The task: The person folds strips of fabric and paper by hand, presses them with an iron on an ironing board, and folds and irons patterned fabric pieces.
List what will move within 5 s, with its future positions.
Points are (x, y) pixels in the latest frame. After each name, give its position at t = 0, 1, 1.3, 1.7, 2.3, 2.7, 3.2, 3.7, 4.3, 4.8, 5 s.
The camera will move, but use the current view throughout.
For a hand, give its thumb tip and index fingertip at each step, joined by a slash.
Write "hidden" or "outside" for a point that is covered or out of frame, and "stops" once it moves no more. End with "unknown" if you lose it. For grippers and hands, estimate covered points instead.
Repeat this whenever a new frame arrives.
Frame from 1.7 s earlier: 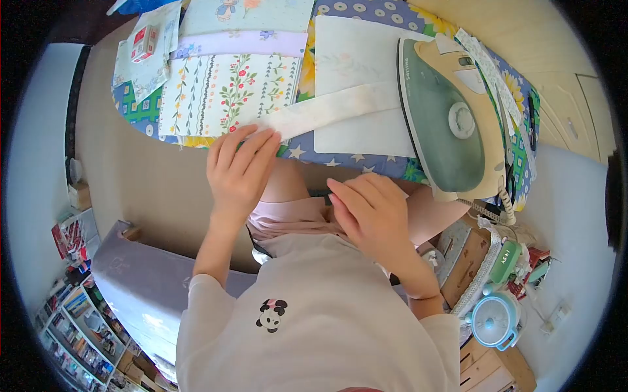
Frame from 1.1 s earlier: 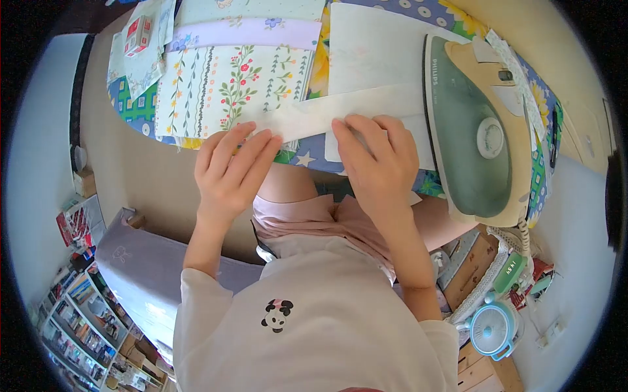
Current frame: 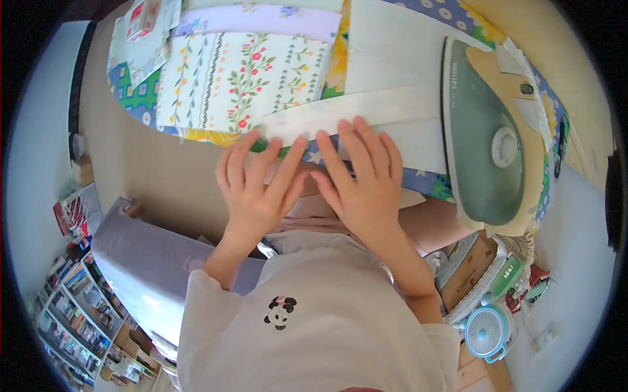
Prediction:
green and cream steam iron: (496, 137) (496, 137) (496, 137) (490, 137) (534, 145) (467, 142) (473, 134) (477, 135) (450, 139) (436, 139) (432, 139)
white fabric strip: (348, 110) (364, 108) (363, 108) (368, 108) (373, 109) (373, 110) (370, 107) (374, 107) (363, 109) (355, 111) (352, 109)
left hand: (293, 170)/(295, 144) (335, 166)/(352, 133) (332, 171)/(361, 128) (338, 173)/(362, 125) (338, 171)/(361, 127) (336, 170)/(363, 128) (337, 169)/(360, 126) (343, 171)/(363, 128) unknown
right hand: (321, 174)/(327, 138) (352, 172)/(377, 129) (516, 185)/(554, 144) (503, 123)/(536, 82) (549, 135)/(585, 108) (479, 133)/(516, 83) (487, 117)/(522, 82) (492, 121)/(530, 73) (456, 128)/(493, 78) (442, 123)/(483, 73) (437, 123)/(476, 71)

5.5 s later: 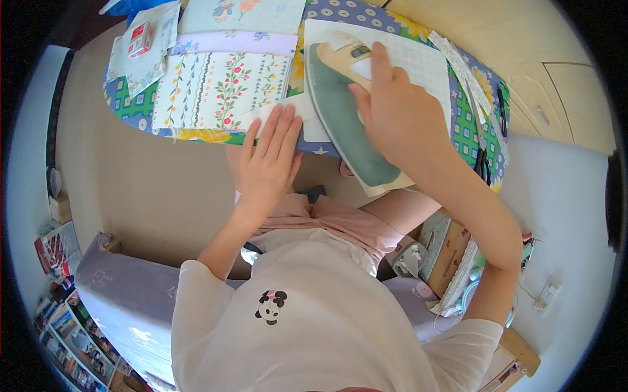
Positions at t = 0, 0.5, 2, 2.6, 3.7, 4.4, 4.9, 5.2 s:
green and cream steam iron: (361, 111) (432, 105) (478, 159) (423, 103) (400, 106) (390, 106) (375, 109) (365, 109)
white fabric strip: (302, 107) (327, 98) (401, 84) (357, 93) (335, 101) (327, 105) (316, 118) (310, 120)
white-backed gingham fabric panel: (417, 69) (417, 69) (400, 101) (325, 69) stops
left hand: (294, 155)/(298, 118) (272, 151)/(281, 127) (387, 112)/(388, 105) (326, 134)/(331, 117) (321, 139)/(326, 120) (310, 147)/(314, 124) (311, 146)/(313, 126) (306, 147)/(307, 132)
right hand: (356, 89)/(380, 50) (435, 83)/(454, 63) (488, 149)/(505, 125) (424, 83)/(433, 49) (399, 90)/(406, 53) (392, 90)/(403, 54) (374, 93)/(387, 55) (364, 94)/(376, 53)

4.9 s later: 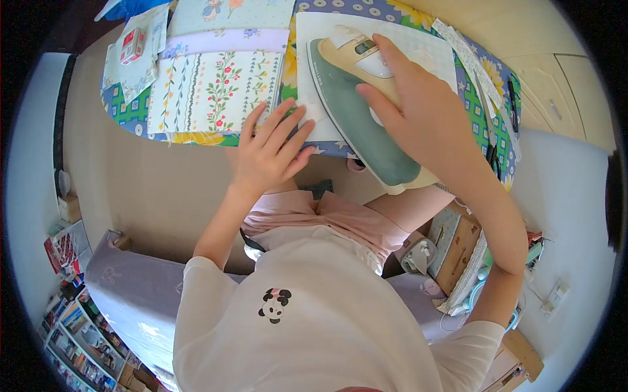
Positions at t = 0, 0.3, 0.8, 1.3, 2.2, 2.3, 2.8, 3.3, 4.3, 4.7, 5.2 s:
green and cream steam iron: (371, 106) (359, 106) (341, 109) (379, 110) (409, 95) (426, 95) (463, 92) (469, 98) (392, 109) (452, 92) (470, 92)
white fabric strip: (311, 116) (305, 118) (305, 118) (320, 107) (344, 97) (360, 88) (383, 81) (390, 91) (336, 115) (382, 85) (391, 88)
left hand: (307, 145)/(308, 124) (302, 146)/(302, 130) (293, 144)/(292, 136) (300, 144)/(302, 130) (307, 139)/(310, 120) (306, 139)/(312, 119) (304, 140)/(313, 120) (299, 140)/(291, 123) (302, 137)/(309, 125) stops
right hand: (368, 88)/(382, 45) (357, 90)/(369, 43) (334, 96)/(346, 46) (379, 96)/(394, 41) (408, 83)/(420, 37) (427, 78)/(440, 39) (467, 68)/(484, 46) (470, 77)/(488, 35) (382, 99)/(391, 44) (452, 71)/(467, 42) (471, 67)/(487, 46)

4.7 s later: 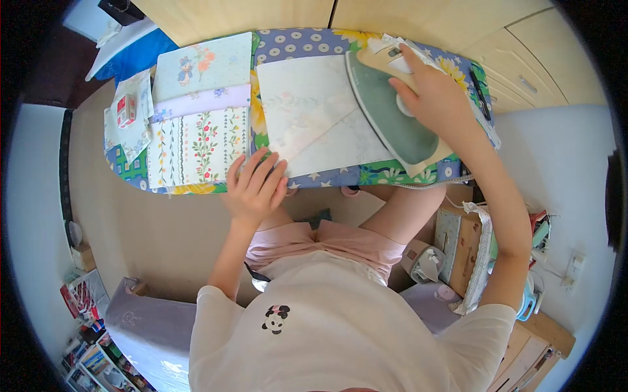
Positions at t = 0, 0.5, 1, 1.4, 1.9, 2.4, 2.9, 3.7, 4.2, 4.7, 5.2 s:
green and cream steam iron: (399, 103) (419, 97) (436, 108) (430, 118) (458, 114) (427, 117) stops
white fabric strip: (324, 120) (330, 120) (329, 138) (326, 152) (328, 180) (339, 242) (275, 304) (158, 184) (181, 186) (240, 186) (220, 138)
white-backed gingham fabric panel: (322, 110) (322, 110) (329, 124) (324, 144) (340, 161) (354, 218) (353, 288) (304, 267) (297, 257) (370, 248) (378, 239)
floral patchwork fabric panel: (200, 108) (200, 108) (200, 108) (200, 108) (200, 108) (200, 108) (200, 108) (200, 108) (211, 113) (260, 116) (259, 118)
left hand: (279, 175)/(282, 164) (280, 178)/(282, 165) (305, 204)/(300, 188) (295, 212)/(300, 202) (273, 218)/(281, 215) (280, 254)/(299, 254) (201, 270)/(199, 266) (174, 194)/(176, 172) (200, 196)/(208, 171) (264, 203)/(278, 175) (215, 150)/(205, 117)
right hand: (395, 83)/(405, 49) (415, 73)/(428, 45) (440, 83)/(453, 53) (431, 92)/(444, 60) (457, 96)/(463, 62) (427, 104)/(432, 65) (448, 279)/(440, 268) (385, 276)/(372, 271) (392, 283)/(379, 275) (452, 288)/(450, 278) (458, 284)/(456, 273)

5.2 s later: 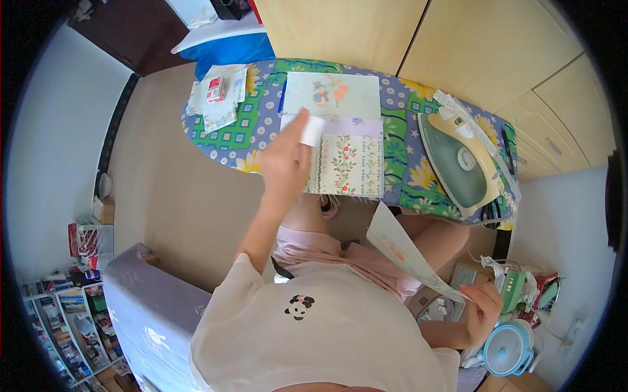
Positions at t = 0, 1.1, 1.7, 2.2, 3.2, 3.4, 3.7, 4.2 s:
white fabric strip: (312, 131) (357, 161) (402, 168) stops
white-backed gingham fabric panel: (404, 252) (453, 178) (380, 234) (326, 167) (332, 130) (332, 130) (330, 131) (325, 130)
blue pen: (283, 98) (283, 98) (283, 98) (283, 98) (276, 90) (285, 96) (282, 95) (261, 93)
left hand: (302, 140)/(305, 113) (337, 161)/(336, 142) (286, 127)/(292, 114) (301, 183)/(315, 162) (282, 118)/(304, 114) (281, 117)/(303, 111) (272, 118)/(284, 109) (262, 112)/(264, 103)
right hand: (465, 303)/(465, 289) (515, 280)/(525, 266) (443, 210)/(442, 201) (384, 136)/(378, 117) (369, 187)/(359, 182) (362, 192)/(353, 185) (360, 196)/(354, 190) (360, 194)/(349, 184)

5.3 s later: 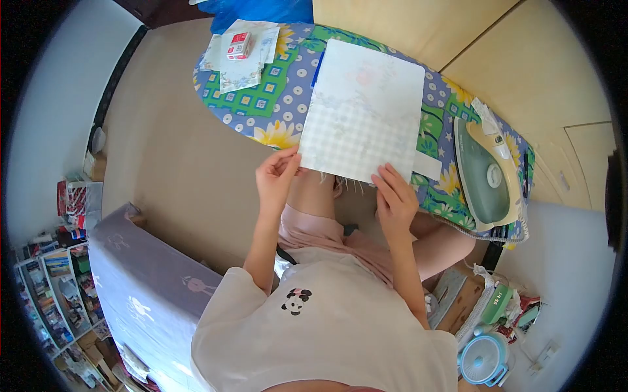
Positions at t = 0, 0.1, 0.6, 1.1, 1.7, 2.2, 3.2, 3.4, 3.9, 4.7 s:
white fabric strip: (427, 166) (427, 166) (427, 166) (427, 166) (427, 166) (427, 166) (385, 147) (384, 148) (373, 167) (283, 69)
white-backed gingham fabric panel: (363, 112) (364, 111) (367, 112) (374, 115) (372, 115) (376, 115) (274, 52) (274, 72) (279, 76) (279, 76)
left hand: (298, 157)/(298, 146) (299, 158)/(299, 147) (301, 161)/(298, 150) (302, 163)/(297, 149) (301, 162)/(298, 146) (304, 166)/(296, 139) (236, 117)/(259, 97) (243, 134)/(261, 112) (348, 176)/(345, 163) (382, 180)/(384, 141)

